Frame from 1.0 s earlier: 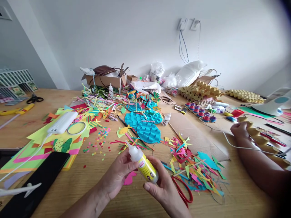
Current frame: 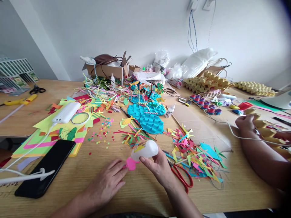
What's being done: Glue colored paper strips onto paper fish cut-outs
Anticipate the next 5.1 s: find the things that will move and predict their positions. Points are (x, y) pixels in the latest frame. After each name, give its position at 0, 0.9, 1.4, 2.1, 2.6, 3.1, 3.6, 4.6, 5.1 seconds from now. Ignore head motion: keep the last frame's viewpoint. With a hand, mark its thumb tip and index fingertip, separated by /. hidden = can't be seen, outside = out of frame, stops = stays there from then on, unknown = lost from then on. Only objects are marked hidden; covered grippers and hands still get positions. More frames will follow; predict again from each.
white glue bottle with yellow label: (144, 151) (142, 146) (142, 149) (137, 152) (134, 154) (134, 154) (133, 154) (135, 156) (132, 152)
left hand: (124, 179)/(131, 170) (124, 168)/(125, 167) (122, 165)/(127, 167) (122, 177)/(132, 170) stops
right hand: (140, 157)/(141, 148) (139, 152)/(140, 142) (136, 156)/(138, 144) (131, 163)/(134, 148) (127, 165)/(133, 153) (126, 165)/(134, 155) (125, 164)/(133, 157) (127, 166)/(133, 155) (124, 163)/(131, 151)

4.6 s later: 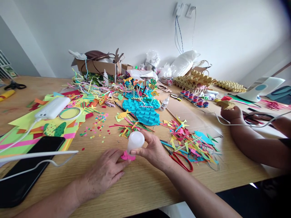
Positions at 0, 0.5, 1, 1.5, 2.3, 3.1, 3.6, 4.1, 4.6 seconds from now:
white glue bottle with yellow label: (135, 142) (132, 139) (131, 138) (134, 136) (138, 142) (132, 145) (133, 138) stops
left hand: (120, 169)/(132, 163) (120, 169)/(131, 163) (120, 168)/(130, 163) (120, 169)/(131, 164) (119, 168)/(132, 162) (119, 168)/(127, 160) (119, 168)/(125, 164) stops
right hand: (127, 153)/(133, 143) (124, 150)/(130, 140) (123, 150)/(130, 139) (126, 147)/(132, 137) (130, 154)/(135, 142) (125, 157)/(132, 146) (125, 150)/(131, 139) (123, 149)/(129, 138) (122, 149)/(129, 139)

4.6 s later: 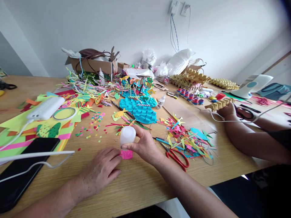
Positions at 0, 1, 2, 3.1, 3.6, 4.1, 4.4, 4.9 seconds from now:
white glue bottle with yellow label: (128, 136) (131, 134) (134, 140) (136, 143) (132, 145) (131, 137) (134, 140) (133, 138)
right hand: (118, 148)/(126, 137) (123, 144)/(129, 135) (125, 150)/(131, 140) (126, 156)/(131, 140) (124, 158)/(129, 142) (122, 148)/(129, 137) (124, 150)/(130, 139) (124, 149)/(131, 139)

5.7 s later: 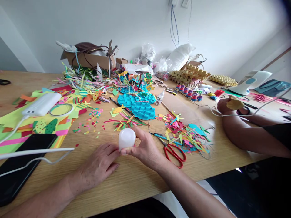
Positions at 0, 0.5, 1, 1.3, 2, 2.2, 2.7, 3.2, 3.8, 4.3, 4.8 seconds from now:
white glue bottle with yellow label: (127, 139) (126, 134) (128, 130) (127, 130) (128, 130) (129, 129) (126, 132) (130, 130) (135, 137) (131, 137) (129, 136)
right hand: (117, 150)/(124, 138) (117, 145)/(125, 135) (119, 138)/(126, 131) (119, 138)/(127, 130) (119, 137)/(127, 130) (119, 138)/(127, 130) (116, 140)/(124, 130) (121, 139)/(129, 132) (126, 147)/(131, 133) (122, 148)/(128, 135) (119, 146)/(126, 134)

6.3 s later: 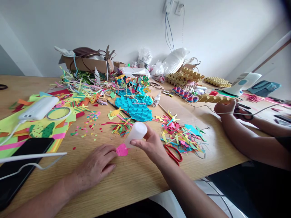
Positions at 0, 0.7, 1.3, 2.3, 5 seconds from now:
white glue bottle with yellow label: (136, 134) (155, 133) (162, 133) (157, 107) (160, 108)
left hand: (112, 162)/(120, 158) (128, 142)/(132, 130) (145, 134)/(152, 129) (111, 138)/(118, 132) (114, 123)/(115, 125)
right hand: (130, 141)/(133, 129) (155, 128)/(152, 127) (155, 138)/(159, 124) (158, 110)/(158, 106) unknown

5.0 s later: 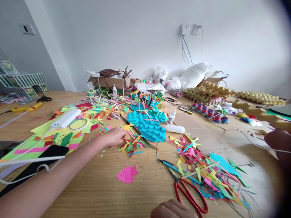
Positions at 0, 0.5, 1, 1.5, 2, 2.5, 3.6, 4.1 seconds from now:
left hand: (123, 139)/(124, 141) (127, 143)/(133, 147) (126, 140)/(129, 143) (128, 129)/(126, 129) (125, 131)/(123, 130) (130, 147)/(132, 152) (132, 137)/(132, 139) (133, 140)/(132, 140)

